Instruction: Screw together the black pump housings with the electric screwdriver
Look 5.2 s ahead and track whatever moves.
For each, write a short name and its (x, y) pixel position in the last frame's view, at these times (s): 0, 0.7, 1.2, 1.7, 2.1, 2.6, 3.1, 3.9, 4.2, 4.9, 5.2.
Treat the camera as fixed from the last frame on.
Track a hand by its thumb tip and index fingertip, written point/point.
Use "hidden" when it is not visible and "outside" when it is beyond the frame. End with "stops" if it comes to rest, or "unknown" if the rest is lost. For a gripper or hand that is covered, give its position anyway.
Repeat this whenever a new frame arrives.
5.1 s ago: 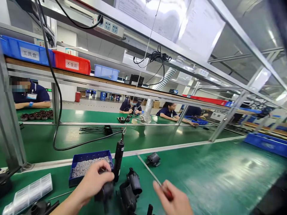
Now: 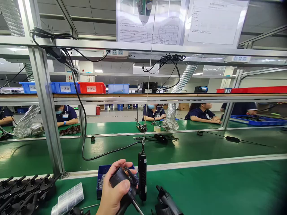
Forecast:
sheet of sticker labels: (69, 199) (69, 199) (69, 199) (69, 199) (77, 196) (81, 188) (86, 187) (89, 187) (89, 187) stops
black pump housing: (124, 186) (109, 169) outside outside stops
left hand: (129, 179)/(126, 162) (117, 162)/(115, 158) outside (75, 190)/(82, 181) (78, 209)/(84, 186) (93, 174)/(94, 173) (96, 167)/(97, 168) (96, 167)/(96, 170) stops

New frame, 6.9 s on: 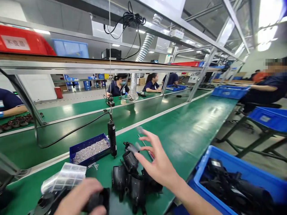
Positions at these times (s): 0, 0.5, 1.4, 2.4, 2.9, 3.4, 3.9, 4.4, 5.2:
black pump housing: (98, 202) (99, 199) (101, 194) stops
black pump housing: (152, 181) (157, 178) (157, 182) (172, 179) hidden hidden hidden hidden hidden
black pump housing: (136, 190) (136, 190) (136, 190) (136, 190) (147, 187) (151, 192) (149, 187) (148, 188) (152, 189)
right hand: (137, 153)/(140, 132) (152, 183)/(171, 159) (166, 180)/(171, 154) (166, 178)/(183, 156) (202, 175)/(237, 171) (160, 175)/(166, 163) (160, 179)/(159, 167) (155, 180)/(158, 165) (150, 195)/(155, 163)

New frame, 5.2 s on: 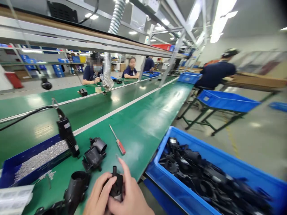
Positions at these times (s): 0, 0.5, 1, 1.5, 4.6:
black pump housing: (76, 189) (94, 192) (111, 196) (109, 191) (103, 190)
right hand: (111, 195)/(120, 158) (173, 154)/(186, 150) (122, 181)/(131, 157) (117, 188)/(119, 198) unknown

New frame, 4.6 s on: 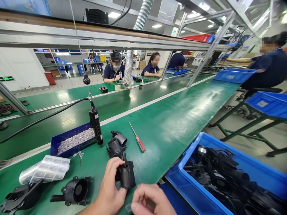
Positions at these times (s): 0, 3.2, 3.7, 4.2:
sheet of sticker labels: (46, 170) hidden hidden (45, 182)
black pump housing: (126, 174) (258, 193) hidden hidden

